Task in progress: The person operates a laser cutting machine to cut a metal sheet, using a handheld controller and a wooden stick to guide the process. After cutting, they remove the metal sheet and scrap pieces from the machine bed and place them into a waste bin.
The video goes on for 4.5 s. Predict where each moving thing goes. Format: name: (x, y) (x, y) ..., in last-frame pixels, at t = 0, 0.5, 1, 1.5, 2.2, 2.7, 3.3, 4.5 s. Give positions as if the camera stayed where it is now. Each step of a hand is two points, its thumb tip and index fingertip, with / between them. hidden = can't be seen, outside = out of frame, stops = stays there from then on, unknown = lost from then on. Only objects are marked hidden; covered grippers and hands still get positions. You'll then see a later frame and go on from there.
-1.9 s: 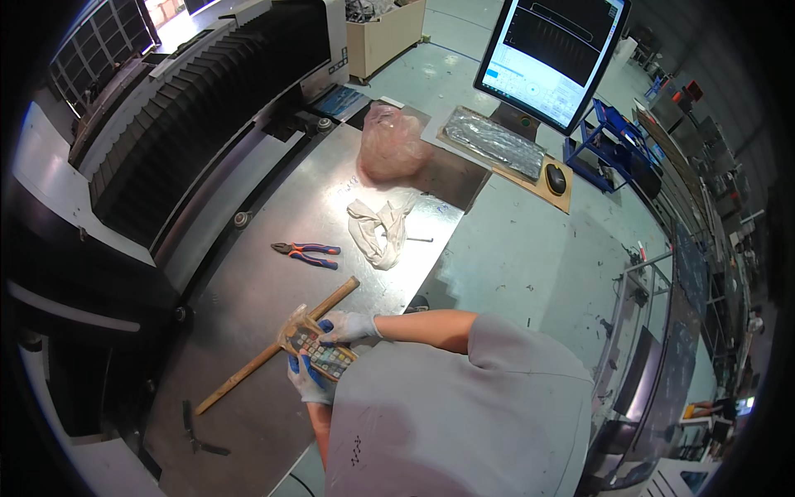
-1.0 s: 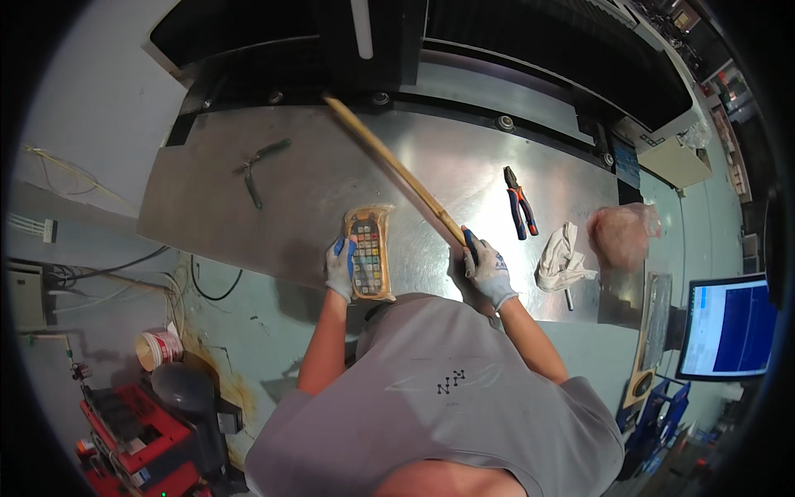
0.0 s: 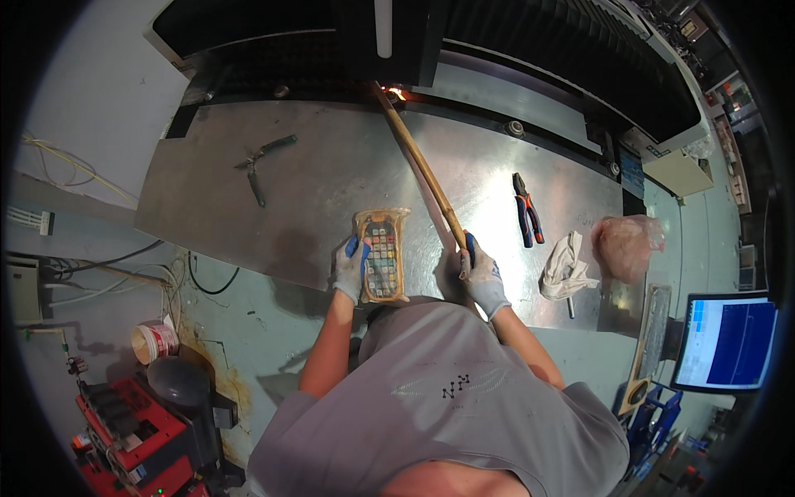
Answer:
long wooden stick: (424, 171) (427, 180) (425, 174) (427, 178) (429, 177) (430, 177) (502, 196) (521, 200)
left hand: (367, 238)/(370, 241) (373, 239)/(368, 238) (375, 236)/(367, 235) (372, 236)/(371, 233) (369, 231)/(366, 227) (366, 227)/(364, 226) stops
right hand: (463, 251)/(467, 234) (457, 250)/(462, 236) (459, 249)/(461, 240) (458, 248)/(459, 238) (459, 244)/(456, 234) (459, 247)/(458, 233) (501, 273)/(509, 259) (520, 278)/(526, 268)

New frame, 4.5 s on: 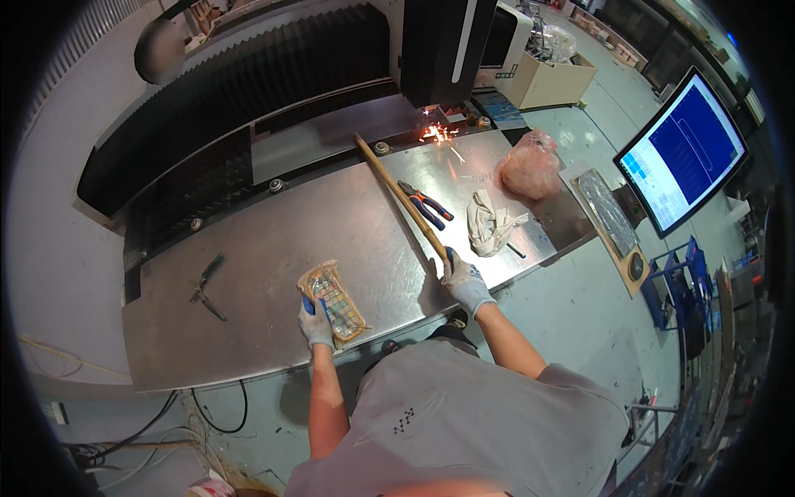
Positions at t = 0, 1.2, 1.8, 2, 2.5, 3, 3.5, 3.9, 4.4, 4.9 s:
long wooden stick: (409, 205) (353, 217) (346, 217) stops
right hand: (445, 260)/(448, 250) (407, 265)/(408, 251) stops

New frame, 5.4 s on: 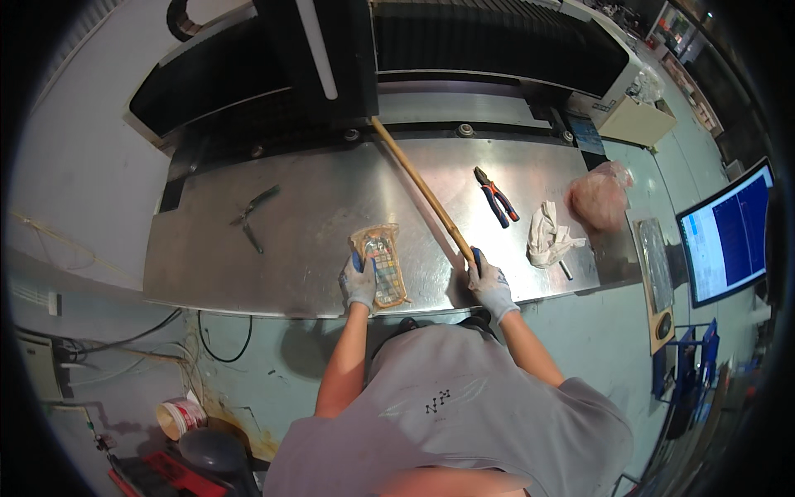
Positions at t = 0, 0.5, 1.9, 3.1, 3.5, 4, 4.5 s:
long wooden stick: (425, 190) (435, 231) (548, 225) stops
left hand: (371, 254)/(362, 255) (362, 256)/(363, 253) (660, 310)/(667, 296) (645, 229)/(642, 216) stops
right hand: (470, 264)/(474, 252) (481, 271)/(486, 258) (654, 317)/(665, 316) stops

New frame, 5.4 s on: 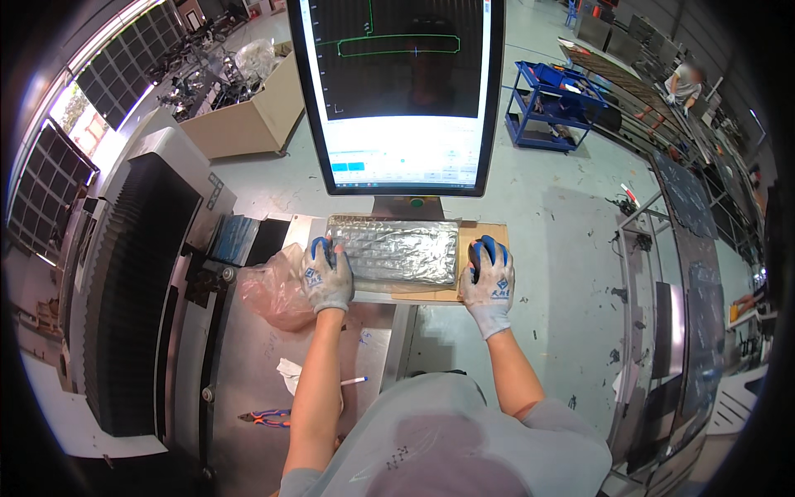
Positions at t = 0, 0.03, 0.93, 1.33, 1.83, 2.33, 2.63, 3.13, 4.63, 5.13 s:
black computer mouse: (483, 255) (483, 255) (485, 248) (484, 247) (483, 247) (490, 243) (490, 238) (480, 247) stops
right hand: (471, 268)/(478, 247) (470, 268)/(477, 247) (472, 261)/(479, 238) (472, 261)/(480, 238) (471, 262)/(478, 238) (476, 253)/(481, 235) (476, 246)/(483, 226) (472, 261)/(474, 239) stops

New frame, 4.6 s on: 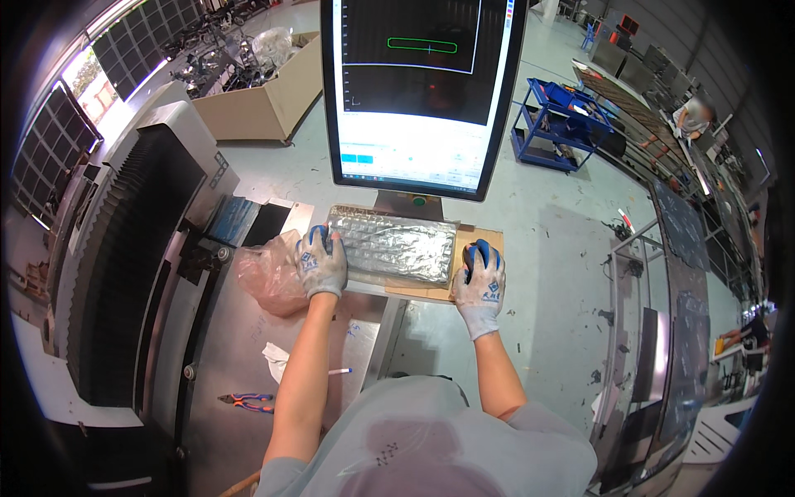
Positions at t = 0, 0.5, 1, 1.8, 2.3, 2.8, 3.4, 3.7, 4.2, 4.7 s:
black computer mouse: (476, 256) (476, 258) (480, 258) (475, 275) stops
left hand: (336, 235)/(323, 229) (333, 241)/(324, 229) (292, 444)/(273, 438) (295, 491)/(274, 496) outside/(273, 495) (293, 489)/(284, 482) (282, 488)/(270, 482) stops
right hand: (466, 269)/(474, 249) (465, 270)/(474, 249) (472, 261)/(489, 238) (302, 490)/(298, 481) outside/(274, 492) (278, 486)/(276, 486) outside/(266, 486) (265, 491)/(267, 488) outside/(264, 495) outside/(272, 488)

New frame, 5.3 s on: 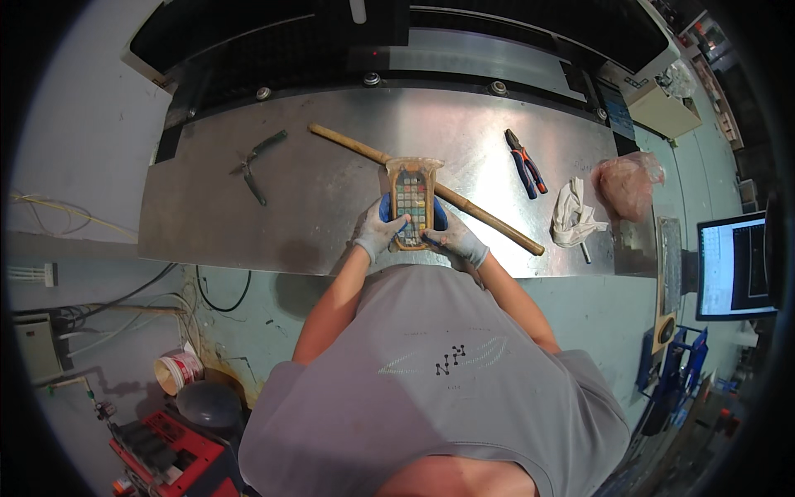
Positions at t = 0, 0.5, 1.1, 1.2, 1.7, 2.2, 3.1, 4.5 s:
left hand: (408, 216)/(403, 199) (407, 216)/(401, 198) (408, 216)/(402, 199) (408, 216)/(402, 198) (404, 214)/(395, 199) (407, 213)/(398, 201) (402, 210)/(397, 200) (393, 200)/(393, 199)
right hand: (424, 234)/(418, 197) (422, 232)/(419, 201) (423, 232)/(419, 200) (423, 233)/(420, 202) (423, 216)/(416, 215) (424, 215)/(417, 217) (423, 217)/(414, 216) (422, 208)/(413, 209)

